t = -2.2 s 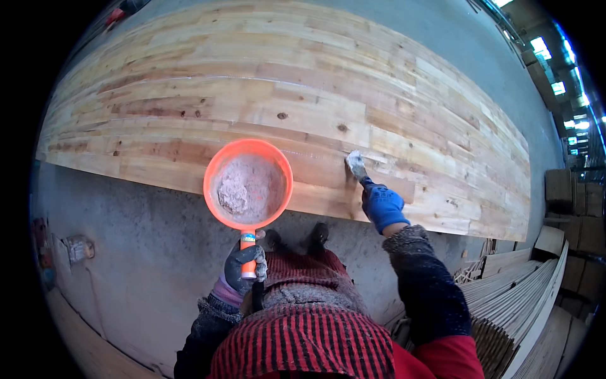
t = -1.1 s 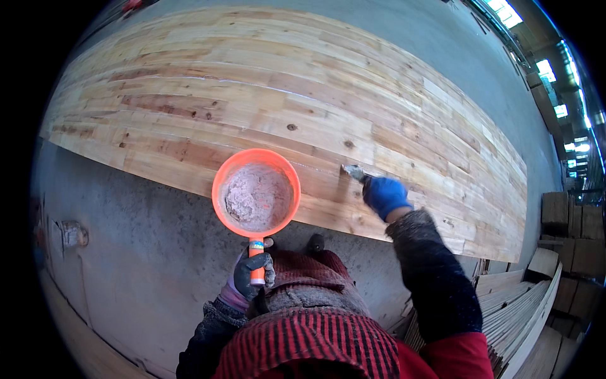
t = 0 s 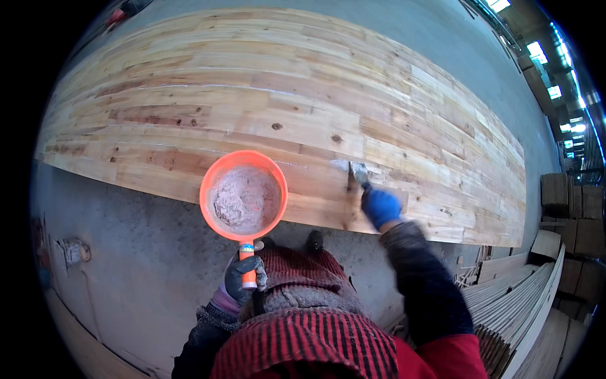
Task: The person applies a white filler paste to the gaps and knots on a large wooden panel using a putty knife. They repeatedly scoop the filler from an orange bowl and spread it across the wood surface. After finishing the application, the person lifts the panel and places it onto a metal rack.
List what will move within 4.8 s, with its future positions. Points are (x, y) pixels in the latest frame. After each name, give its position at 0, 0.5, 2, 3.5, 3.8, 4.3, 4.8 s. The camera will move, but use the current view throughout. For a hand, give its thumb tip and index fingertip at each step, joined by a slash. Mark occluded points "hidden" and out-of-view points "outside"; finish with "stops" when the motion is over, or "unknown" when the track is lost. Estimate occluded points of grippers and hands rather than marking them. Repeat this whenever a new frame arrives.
orange plastic bowl with handle: (243, 196) (241, 198) (237, 196) (207, 262) (183, 276) (132, 267) (105, 256)
putty knife with dark handle: (364, 181) (385, 187) (399, 200) (352, 165) (322, 162) (230, 166) (156, 139)
left hand: (253, 259)/(259, 245) (255, 259)/(260, 245) (255, 252)/(252, 237) (241, 291)/(240, 285) (215, 298)/(219, 293) (154, 285)/(159, 281) (120, 267)/(123, 266)
right hand: (368, 196)/(370, 195) (402, 198)/(402, 198) (411, 206)/(411, 207) (360, 184)/(359, 167) (329, 180)/(328, 164) (238, 187)/(241, 170) (159, 152)/(163, 140)

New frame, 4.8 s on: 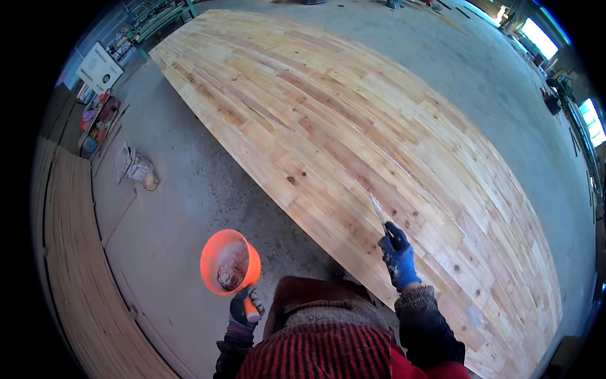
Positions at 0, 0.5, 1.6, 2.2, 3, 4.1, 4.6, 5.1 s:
orange plastic bowl with handle: (230, 263) (192, 209) (156, 151) (146, 122) (144, 101) (146, 93) stops
putty knife with dark handle: (383, 220) (315, 181) (235, 103) (211, 85) (182, 79) (170, 78) (176, 83) (176, 75)
left hand: (246, 289)/(251, 290) (200, 233)/(205, 236) (158, 162)/(163, 163) (147, 132)/(151, 133) (141, 111)/(143, 112) (140, 101)/(141, 103) stops
right hand: (383, 238)/(388, 225) (312, 197)/(320, 187) (230, 112)/(239, 107) (206, 91)/(214, 88) (177, 84)/(183, 80) (165, 81)/(171, 79) (168, 89)/(174, 87) (171, 78)/(177, 76)

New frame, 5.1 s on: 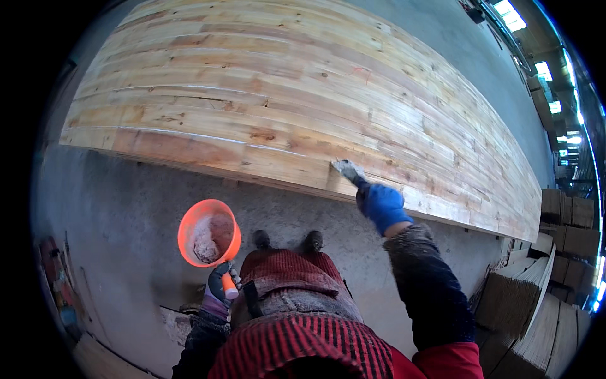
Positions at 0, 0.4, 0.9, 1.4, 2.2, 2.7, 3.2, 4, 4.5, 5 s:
orange plastic bowl with handle: (209, 234) (212, 237) (213, 232) (207, 236) (215, 241) (220, 238) (282, 201) (283, 213) (243, 231) (236, 231)
putty knife with dark handle: (358, 180) (365, 185) (362, 171) (382, 191) (376, 181) (405, 197) (322, 227) (399, 209) (381, 196) (397, 199)
left hand: (226, 264)/(230, 262) (229, 267)/(233, 267) (230, 264)/(235, 262) (224, 266)/(226, 267) (234, 274)/(237, 271) (248, 280)/(249, 280) (294, 266)/(290, 253) (301, 275)/(296, 272) (266, 284)/(263, 278) (261, 281)/(257, 277)
right hand: (367, 194)/(364, 182) (376, 201)/(374, 196) (371, 182)/(370, 179) (388, 206)/(386, 199) (388, 195)/(387, 191) (414, 208)/(412, 204) (339, 239)/(320, 229) (411, 229)/(395, 216) (384, 216)/(384, 207) (405, 208)/(402, 203)

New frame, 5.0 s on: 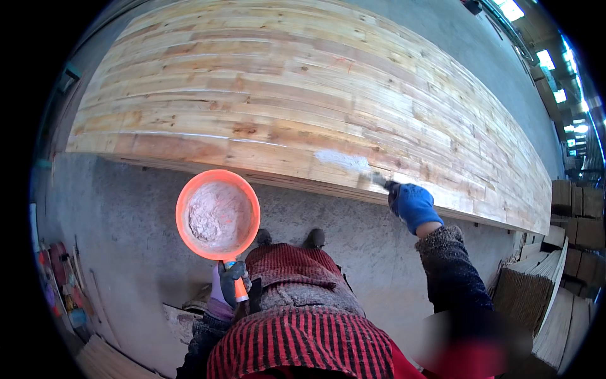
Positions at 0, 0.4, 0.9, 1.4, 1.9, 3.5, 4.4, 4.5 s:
orange plastic bowl with handle: (218, 216) (220, 210) (217, 217) (216, 221) (214, 218) (217, 233) (214, 228) (215, 227)
putty knife with dark handle: (385, 184) (390, 177) (372, 167) (387, 183) (394, 191) (383, 156) (387, 178) (382, 180)
right hand: (394, 193)/(391, 188) (397, 189)/(398, 188) (383, 183)/(382, 179) (396, 194)/(398, 193) (400, 202)/(402, 206) (398, 167)/(398, 166) (390, 192)/(392, 193) (386, 198)/(388, 197)

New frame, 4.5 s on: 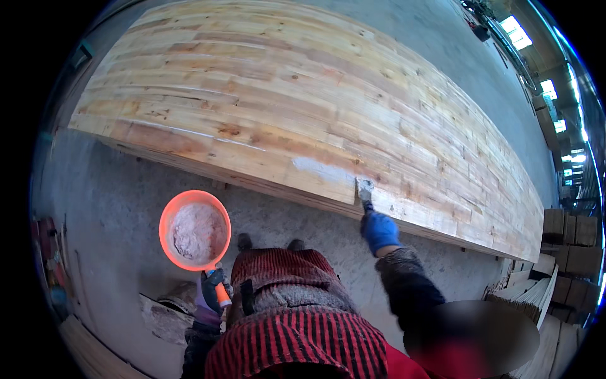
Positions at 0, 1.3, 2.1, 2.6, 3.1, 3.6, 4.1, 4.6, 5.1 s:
orange plastic bowl with handle: (195, 231) (200, 238) (187, 245) (183, 235) (165, 209) (207, 160) (316, 133) (374, 140) (391, 146)
putty knife with dark handle: (365, 199) (344, 174) (370, 178) (315, 166) (412, 217) (422, 211) (462, 189) (466, 157) (472, 156)
left hand: (219, 272)/(218, 272) (225, 279)/(223, 279) (214, 282)/(213, 281) (207, 274)/(207, 275) (185, 258)/(185, 249) (214, 224)/(216, 212) (318, 197)/(315, 195) (390, 190)/(383, 191) (409, 196)/(404, 196)
right hand: (367, 217)/(370, 216) (370, 183)/(366, 181) (381, 183)/(376, 180) (336, 175)/(334, 173) (418, 228)/(422, 227) (428, 224)/(426, 213) (461, 205)/(465, 194) (467, 167)/(468, 160) (475, 162)/(472, 158)

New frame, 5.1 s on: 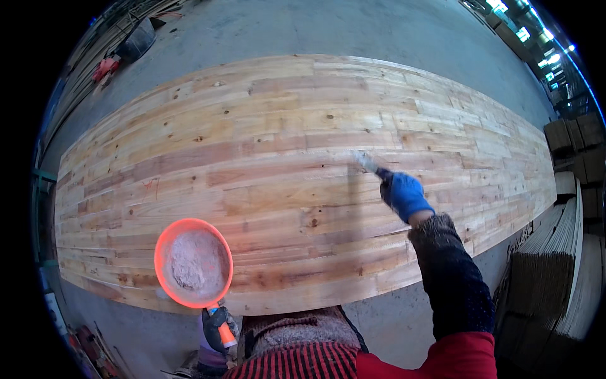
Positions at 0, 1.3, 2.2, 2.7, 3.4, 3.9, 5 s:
orange plastic bowl with handle: (194, 263) (191, 270) (174, 315) (149, 301) (181, 242) (176, 233) (172, 252)
putty knife with dark handle: (376, 170) (337, 179) (231, 227) (176, 264) (174, 248) (207, 185) (263, 93)
left hand: (222, 314)/(221, 312) (223, 315)/(221, 310) (207, 335)/(206, 332) (177, 325)/(178, 326) (206, 287)/(202, 280) (200, 274)/(200, 272) (194, 285)/(195, 291)
right hand: (382, 180)/(378, 171) (348, 194)/(349, 189) (245, 240)/(239, 226) (185, 281)/(183, 262) (185, 256)/(183, 248) (217, 188)/(214, 184) (274, 94)/(278, 94)

